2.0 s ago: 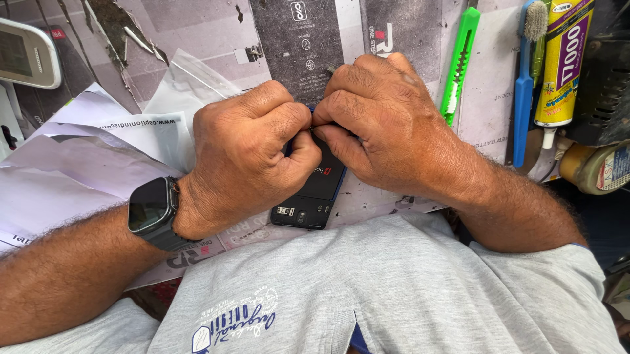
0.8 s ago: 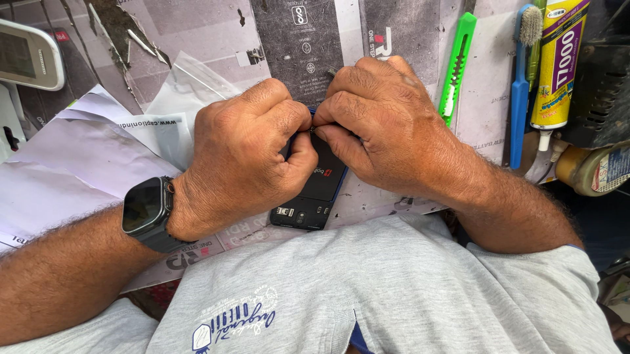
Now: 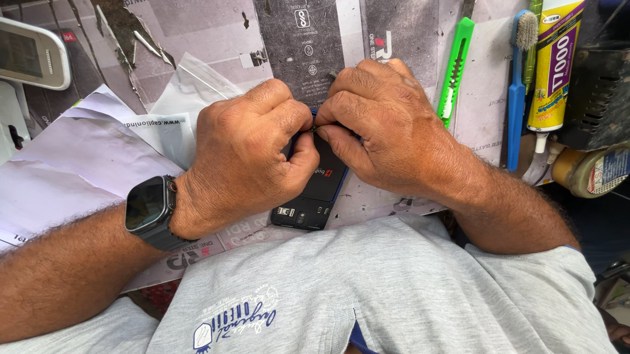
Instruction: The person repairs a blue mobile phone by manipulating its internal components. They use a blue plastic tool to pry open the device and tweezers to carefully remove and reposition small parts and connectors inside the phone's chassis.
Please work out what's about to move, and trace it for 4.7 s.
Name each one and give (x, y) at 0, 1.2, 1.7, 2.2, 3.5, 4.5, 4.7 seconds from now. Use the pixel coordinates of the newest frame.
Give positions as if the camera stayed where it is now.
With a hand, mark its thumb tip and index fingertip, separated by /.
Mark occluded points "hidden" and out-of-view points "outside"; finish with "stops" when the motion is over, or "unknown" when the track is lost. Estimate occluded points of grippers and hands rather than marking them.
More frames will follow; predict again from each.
blue mobile phone with its back cover off: (313, 171) (314, 173) (314, 173) (318, 176) (330, 183) (326, 196) (326, 197)
left hand: (307, 133)/(298, 134) (307, 131)/(304, 131) (305, 128)/(303, 131) (290, 142)/(303, 106) (279, 212)/(272, 185) (322, 174)/(323, 149) (322, 171)/(322, 150)
right hand: (323, 134)/(326, 125) (323, 132)/(326, 125) (323, 133)/(326, 124) (328, 137)/(330, 125) (350, 161)/(366, 128) (356, 181)/(347, 133) (361, 176)/(345, 136)

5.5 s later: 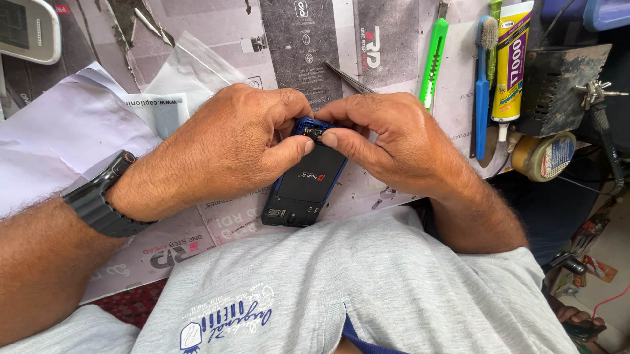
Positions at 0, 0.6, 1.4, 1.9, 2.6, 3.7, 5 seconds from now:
blue mobile phone with its back cover off: (309, 172) (307, 172) (307, 169) (308, 172) (304, 159) (303, 157) (299, 156)
left hand: (308, 145)/(305, 132) (290, 144)/(302, 130) (301, 132)/(301, 130) (304, 132)/(301, 131) (281, 133)/(301, 104) (277, 134)/(296, 110) (281, 129)/(288, 112)
right hand: (330, 141)/(322, 116) (330, 135)/(324, 118) (317, 144)/(313, 114) (318, 123)/(318, 115) (311, 104)/(314, 99) (305, 108)/(312, 95) (317, 116)/(304, 99)

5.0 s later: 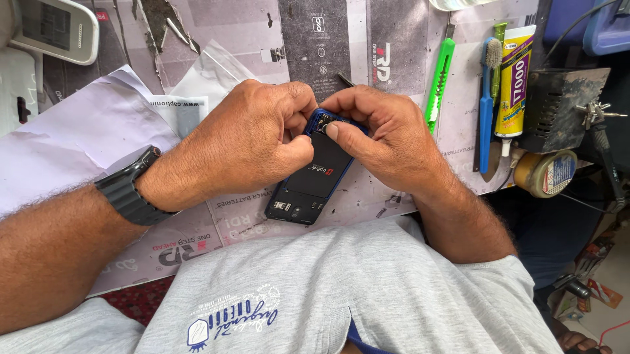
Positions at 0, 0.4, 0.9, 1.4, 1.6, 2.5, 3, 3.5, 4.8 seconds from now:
left hand: (301, 140)/(308, 124) (303, 137)/(308, 130) (315, 136)/(308, 131) (316, 133)/(310, 132) (315, 132)/(312, 132) (320, 133)/(320, 128) (322, 133)/(321, 130) (316, 135)/(319, 133) (304, 140)/(312, 136)
right hand: (334, 129)/(323, 113) (334, 131)/(324, 117) (334, 135)/(324, 120) (345, 144)/(322, 115) (359, 144)/(330, 114) (344, 141)/(329, 125) (342, 143)/(328, 122) stops

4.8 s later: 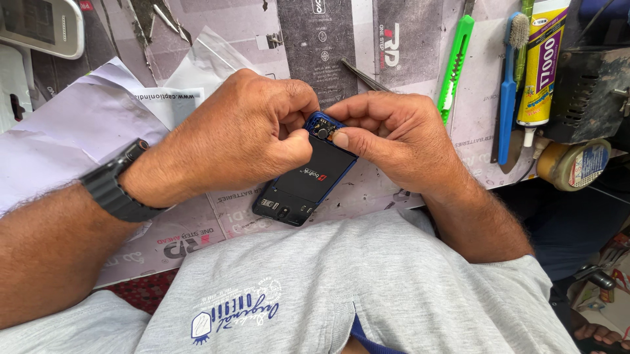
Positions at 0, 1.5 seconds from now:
left hand: (301, 134)/(310, 129) (294, 148)/(304, 131)

